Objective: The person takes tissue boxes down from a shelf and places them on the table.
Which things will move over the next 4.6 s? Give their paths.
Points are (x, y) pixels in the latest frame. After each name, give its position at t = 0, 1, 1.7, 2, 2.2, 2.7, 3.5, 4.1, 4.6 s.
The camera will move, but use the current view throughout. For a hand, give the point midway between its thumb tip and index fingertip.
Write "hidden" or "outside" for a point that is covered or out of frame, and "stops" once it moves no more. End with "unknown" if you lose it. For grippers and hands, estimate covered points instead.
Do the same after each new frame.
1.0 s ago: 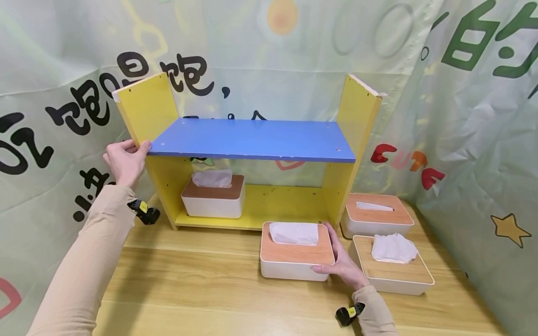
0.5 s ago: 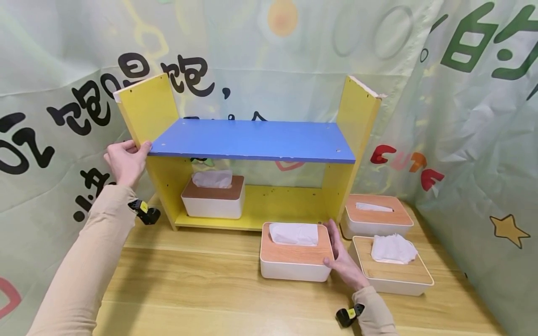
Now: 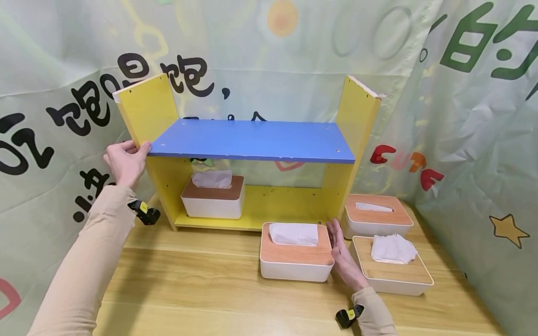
right hand: (339, 230) (334, 219) (316, 213) (302, 205) (292, 202) (276, 190) (250, 185) (242, 185) (238, 183)

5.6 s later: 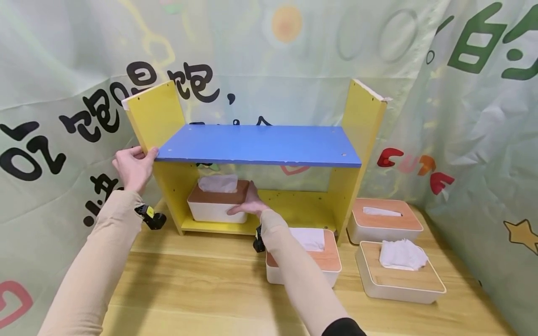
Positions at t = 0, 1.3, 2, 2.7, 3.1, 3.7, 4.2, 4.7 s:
right hand: (244, 195) (245, 193) (245, 194) (239, 189) (235, 185) (234, 185) (234, 183) (239, 179)

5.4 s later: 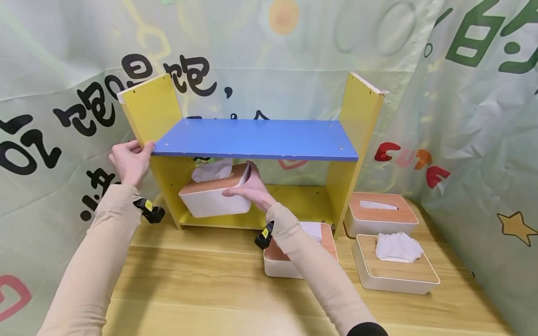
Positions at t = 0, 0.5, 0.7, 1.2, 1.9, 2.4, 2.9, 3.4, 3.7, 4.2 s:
white tissue box with wooden lid: (214, 190) (214, 193) (214, 194) (206, 200) (207, 221) (207, 228) (208, 235) (208, 239) stops
right hand: (240, 175) (242, 179) (242, 180) (233, 188) (234, 210) (233, 217) (231, 224) (230, 228) stops

